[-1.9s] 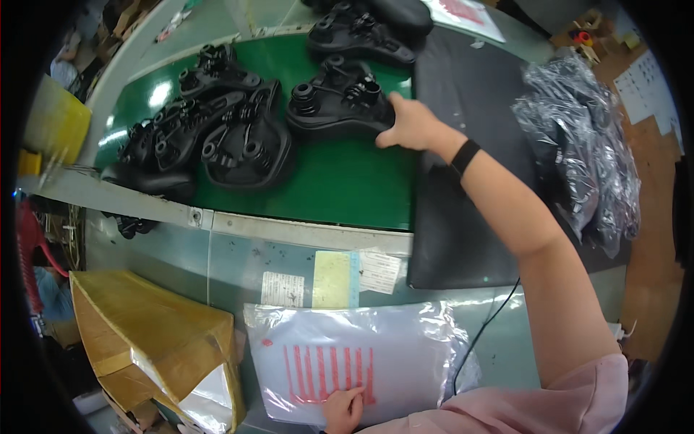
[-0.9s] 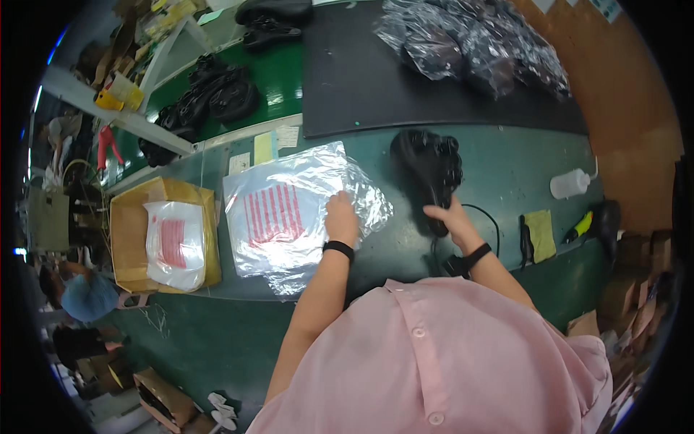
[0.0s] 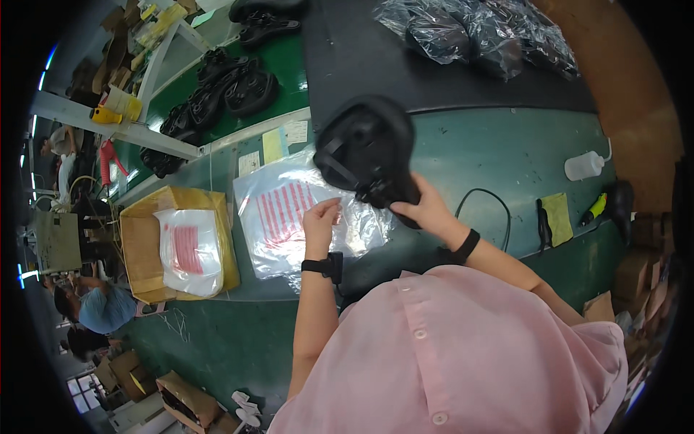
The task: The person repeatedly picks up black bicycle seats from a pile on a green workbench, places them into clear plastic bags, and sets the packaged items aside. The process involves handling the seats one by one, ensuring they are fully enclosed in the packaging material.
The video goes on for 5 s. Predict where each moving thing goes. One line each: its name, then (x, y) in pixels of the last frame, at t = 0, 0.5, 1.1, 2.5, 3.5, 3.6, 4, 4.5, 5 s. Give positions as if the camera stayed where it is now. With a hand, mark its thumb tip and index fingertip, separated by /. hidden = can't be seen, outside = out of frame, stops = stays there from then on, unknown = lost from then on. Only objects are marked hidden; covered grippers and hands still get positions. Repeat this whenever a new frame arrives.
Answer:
black bicycle seat: (369, 154) (333, 215) (344, 138) outside hidden hidden hidden hidden hidden
black bicycle seat: (252, 90) (252, 90) (252, 90) (349, 196) (462, 157) (461, 167) (443, 180) (329, 179) (371, 144)
clear plastic bag with red print: (304, 212) (303, 198) (363, 152) outside hidden hidden hidden hidden hidden
clear plastic bag with red print: hidden hidden (297, 209) (297, 209) (304, 207) (307, 204) (303, 210) (309, 217) (321, 219)
left hand: (333, 205)/(337, 205) (284, 210)/(290, 209) (426, 264)/(437, 243) (283, 198)/(306, 181) (368, 203)/(349, 187) (377, 208)/(359, 192) (347, 198)/(343, 212) (348, 211)/(347, 205) (285, 227)/(291, 223)
right hand: (393, 206)/(398, 178) (390, 220)/(380, 199) (404, 172)/(401, 166) (405, 217)/(381, 169) (473, 215)/(489, 188) (476, 214)/(495, 186) (455, 213)/(453, 203) (357, 216)/(350, 198) (387, 193)/(387, 160)

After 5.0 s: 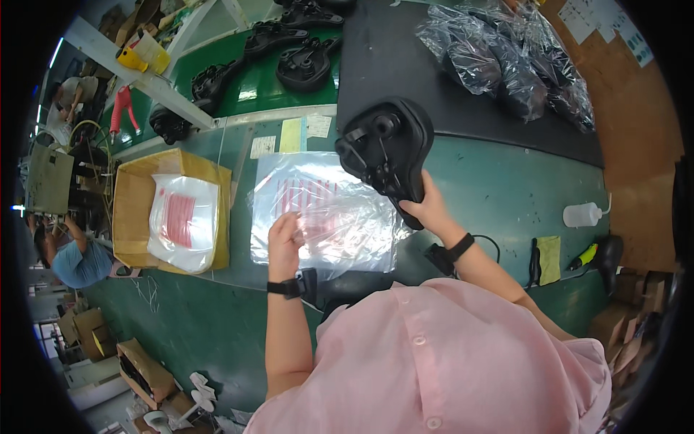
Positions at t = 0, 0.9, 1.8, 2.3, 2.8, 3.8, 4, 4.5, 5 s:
black bicycle seat: (387, 154) (403, 162) (510, 58) (510, 58) hidden hidden hidden hidden hidden
black bicycle seat: (306, 63) (306, 63) (311, 66) (301, 77) (453, 158) (409, 187) (349, 175) (376, 174) (330, 228)
clear plastic bag with red print: (323, 217) (409, 173) (510, 58) (510, 58) hidden hidden hidden hidden hidden
left hand: (291, 218)/(297, 215) (444, 281)/(464, 269) (333, 263)/(336, 259) (328, 247)/(332, 248) (392, 236)/(382, 207) (355, 214)/(349, 221) (353, 217)/(357, 217) (311, 213)/(315, 214) (282, 218)/(288, 217)
right hand: (400, 205)/(405, 173) (419, 187)/(422, 174) (341, 57)/(319, 48) (327, 87)/(315, 108) (501, 205)/(449, 217) (423, 234)/(414, 222) (367, 217)/(360, 207) (392, 226)/(396, 192) (378, 235)/(369, 217)

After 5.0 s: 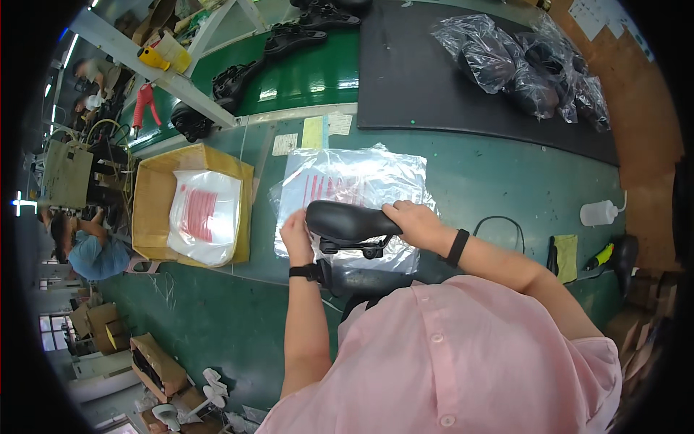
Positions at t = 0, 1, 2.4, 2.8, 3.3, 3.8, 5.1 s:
black bicycle seat: (351, 224) (477, 48) (484, 57) stops
black bicycle seat: (291, 40) (291, 40) (366, 96) (426, 186) (473, 191) (460, 172) (381, 201)
clear plastic bag with red print: (342, 201) (473, 46) (481, 56) stops
clear plastic bag with red print: hidden (343, 211) (335, 204) (358, 218) (340, 203) (333, 203) (350, 204)
left hand: (304, 212)/(310, 211) (336, 241)/(338, 231) (333, 224)/(334, 209) (387, 204)/(372, 177) (387, 230)/(375, 204) (369, 230)/(365, 235) (338, 195)/(343, 192)
right hand: (399, 230)/(390, 212) (458, 37)/(455, 37) (390, 95)/(354, 125) (465, 220)/(445, 227) (481, 229)/(497, 207) (469, 188)/(458, 194) (433, 228)/(429, 197)

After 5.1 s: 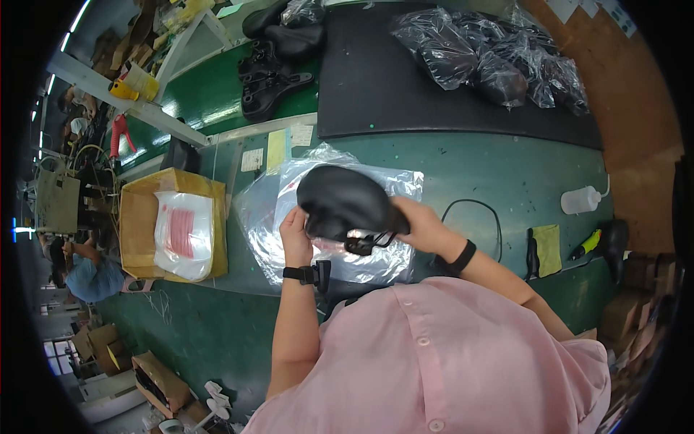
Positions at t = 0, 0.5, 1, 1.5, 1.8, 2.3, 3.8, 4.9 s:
black bicycle seat: (349, 206) (358, 190) (451, 45) (450, 52) stops
black bicycle seat: (269, 92) (269, 92) (269, 92) (260, 105) (258, 116) (409, 157) (352, 190) (349, 212)
clear plastic bag with red print: (320, 212) (355, 187) (449, 45) (448, 53) stops
clear plastic bag with red print: hidden hidden (343, 219) (343, 219) (345, 218) (319, 209) (320, 224) (337, 207)
left hand: (301, 205)/(307, 201) (394, 264)/(402, 255) (208, 301)/(186, 298) (233, 216)/(237, 217) (320, 243)/(315, 219) (382, 240)/(375, 209) (358, 229)/(356, 228) (375, 267)/(382, 257)
right hand: (396, 231)/(388, 201) (376, 224)/(374, 209) (438, 49)/(433, 44) (296, 105)/(298, 79) (285, 125)/(295, 125) (409, 182)/(412, 179) (368, 228)/(363, 213) (374, 245)/(370, 223)

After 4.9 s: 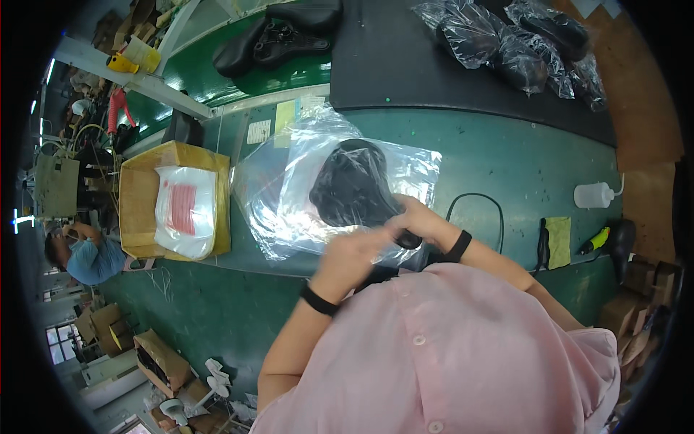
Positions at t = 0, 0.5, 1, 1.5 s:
black bicycle seat: (360, 190) (489, 45) (466, 21) (466, 21)
black bicycle seat: (309, 14) (309, 14) (310, 11) (383, 49)
clear plastic bag with red print: (347, 184) (489, 62) (465, 22) (465, 22)
left hand: (389, 250)/(397, 240) (374, 215)/(378, 198) (345, 220)/(351, 212) (341, 221)/(347, 214)
right hand: (387, 226)/(382, 203) (489, 61)/(481, 57) (283, 21)/(287, 2) (409, 50)/(423, 25)

